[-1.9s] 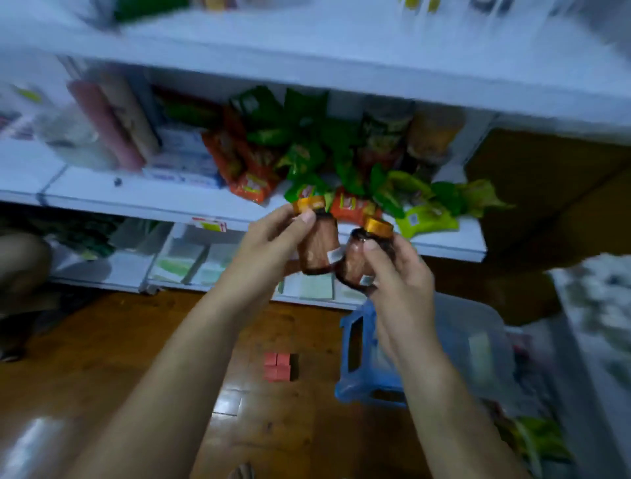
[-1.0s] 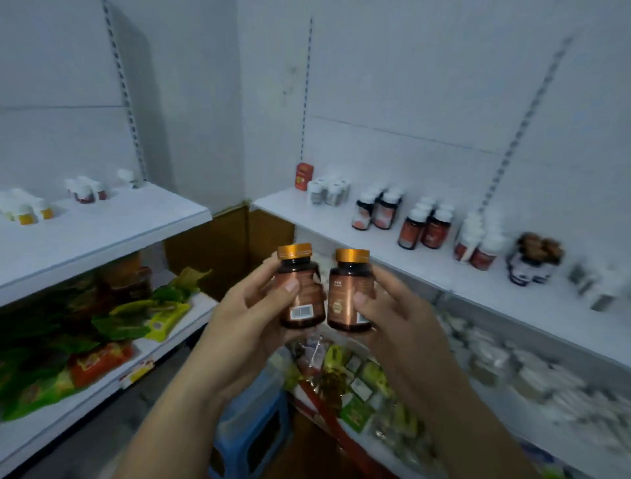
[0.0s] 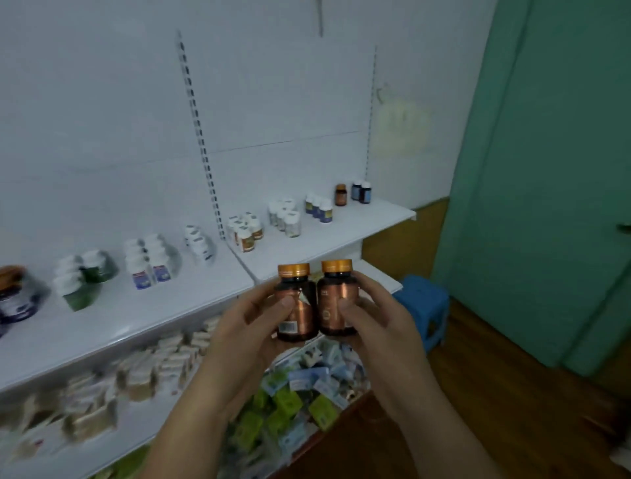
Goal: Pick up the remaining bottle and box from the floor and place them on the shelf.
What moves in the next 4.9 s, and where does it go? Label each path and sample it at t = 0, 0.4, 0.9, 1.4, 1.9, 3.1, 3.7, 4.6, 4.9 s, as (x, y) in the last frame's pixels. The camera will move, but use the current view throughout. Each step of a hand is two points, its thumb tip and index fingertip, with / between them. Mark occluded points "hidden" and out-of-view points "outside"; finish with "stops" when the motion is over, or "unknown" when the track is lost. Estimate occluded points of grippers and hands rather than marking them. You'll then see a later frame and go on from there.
brown bottle with orange cap: (295, 303) (351, 250) (352, 213) (356, 214) (351, 215) (351, 211) (350, 213) (350, 213) hidden
brown bottle with orange cap: (337, 298) (383, 250) (374, 210) (368, 206) (349, 205) (339, 205) (340, 207) (340, 207) hidden
left hand: (288, 302)/(293, 283) (350, 239)/(353, 228) (351, 203)/(351, 190) (364, 207)/(361, 194) (365, 206)/(356, 195) (366, 200)/(349, 189) (357, 183)/(342, 170) (293, 213)/(253, 202) (242, 277)/(179, 267)
right hand: (342, 300)/(343, 270) (386, 245)/(389, 225) (369, 203)/(375, 188) (369, 205)/(372, 189) (358, 200)/(355, 189) (352, 185)/(343, 186) (361, 170)/(354, 169) (303, 206)/(274, 185) (256, 262)/(209, 235)

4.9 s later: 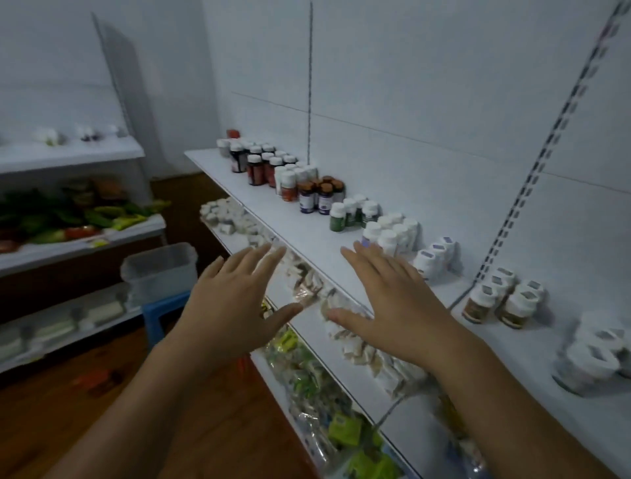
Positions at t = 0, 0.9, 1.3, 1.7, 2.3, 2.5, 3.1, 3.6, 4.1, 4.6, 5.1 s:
small red box: hidden (92, 389) (92, 389) (92, 389) (92, 389) (92, 389) (85, 386) (35, 302) outside outside (99, 142)
small red box: hidden (105, 381) (105, 381) (105, 381) (105, 381) (105, 381) (101, 379) (62, 297) outside (29, 163) (132, 152)
left hand: (305, 301)/(285, 239) (31, 256)/outside outside outside (37, 359)/(27, 367) (70, 384)/(63, 392) (93, 387)/(88, 387) (35, 312)/(25, 298) outside (3, 162)/outside (106, 146)/(103, 131)
right hand: (327, 305)/(342, 241) (66, 253)/(71, 216) (22, 245)/(18, 217) outside (56, 324)/(70, 323) (92, 362)/(102, 362) (99, 383)/(101, 375) (57, 299)/(58, 289) outside (9, 162)/(28, 144) (115, 151)/(128, 136)

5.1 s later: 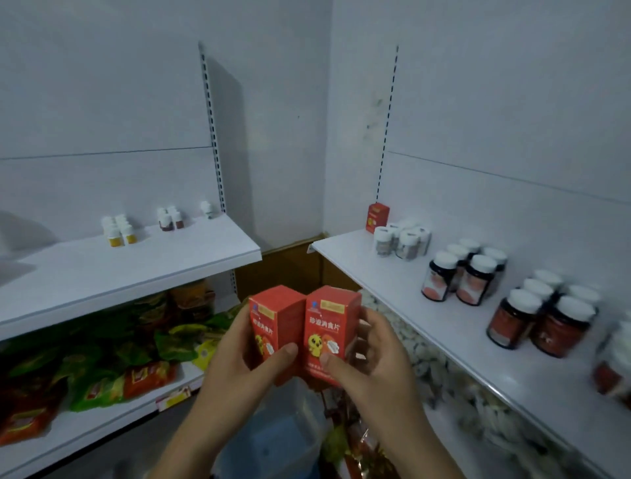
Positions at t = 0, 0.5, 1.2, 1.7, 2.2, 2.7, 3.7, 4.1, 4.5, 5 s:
small red box: (276, 331) (357, 252) (346, 201) (351, 211) (355, 217) (357, 218) (355, 224) stops
small red box: (331, 334) (378, 248) (365, 203) (366, 211) (369, 220) stops
left hand: (296, 346)/(281, 298) (376, 261)/(358, 231) (354, 208)/(348, 192) (363, 215)/(350, 200) (366, 224)/(355, 208) (370, 223)/(355, 206) (357, 199)/(346, 187) (328, 207)/(315, 185) (239, 285)/(216, 252) (26, 474)/outside
right hand: (318, 357)/(344, 311) (375, 266)/(392, 235) (364, 201)/(367, 199) (367, 208)/(370, 195) (385, 206)/(382, 198) (387, 210)/(381, 210) (375, 204)/(376, 191) (335, 207)/(338, 182) (254, 278)/(251, 239) (89, 440)/(94, 389)

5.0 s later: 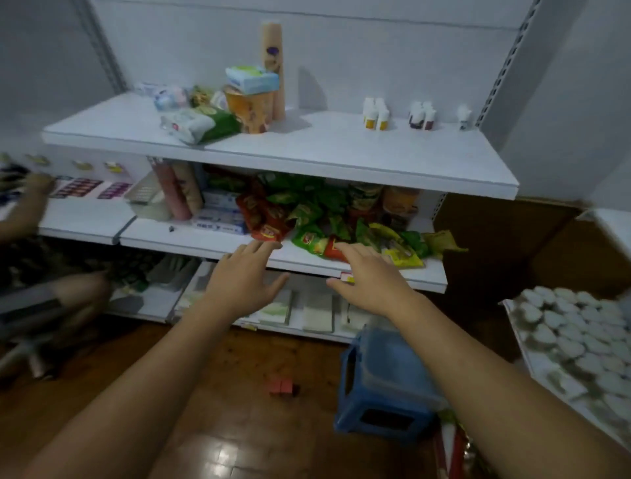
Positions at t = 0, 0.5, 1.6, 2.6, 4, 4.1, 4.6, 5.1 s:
small red box: (275, 387) (275, 387) (273, 350) (558, 280) outside outside outside outside
small red box: (287, 387) (287, 387) (287, 353) outside outside outside outside outside
left hand: (291, 272)/(281, 243) (251, 351)/(248, 333) (272, 357)/(272, 336) (628, 334)/(614, 245) outside outside outside outside
right hand: (328, 276)/(337, 241) (275, 336)/(285, 318) (283, 357)/(289, 345) outside outside outside outside outside

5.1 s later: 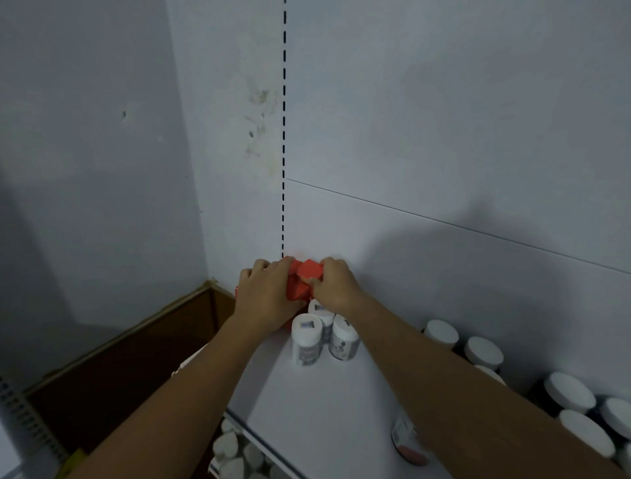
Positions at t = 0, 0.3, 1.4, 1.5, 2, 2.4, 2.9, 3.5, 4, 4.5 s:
small red box: (297, 290) (293, 295) (294, 304) stops
left hand: (308, 300)/(296, 266) (301, 300)/(286, 257) (285, 305)/(306, 288) (285, 303)/(307, 290) (292, 299)/(302, 293) (287, 302)/(303, 291) (294, 295)/(309, 285) (285, 302)/(302, 284) (271, 272)/(256, 261) (268, 270)/(268, 276)
right hand: (308, 280)/(317, 277) (316, 288)/(315, 276) (314, 289)/(313, 284) (314, 288)/(314, 285) (315, 289)/(315, 288) (314, 285)/(311, 281) (310, 270)/(302, 272) (308, 272)/(304, 266) (315, 288)/(298, 274) (311, 293)/(301, 282)

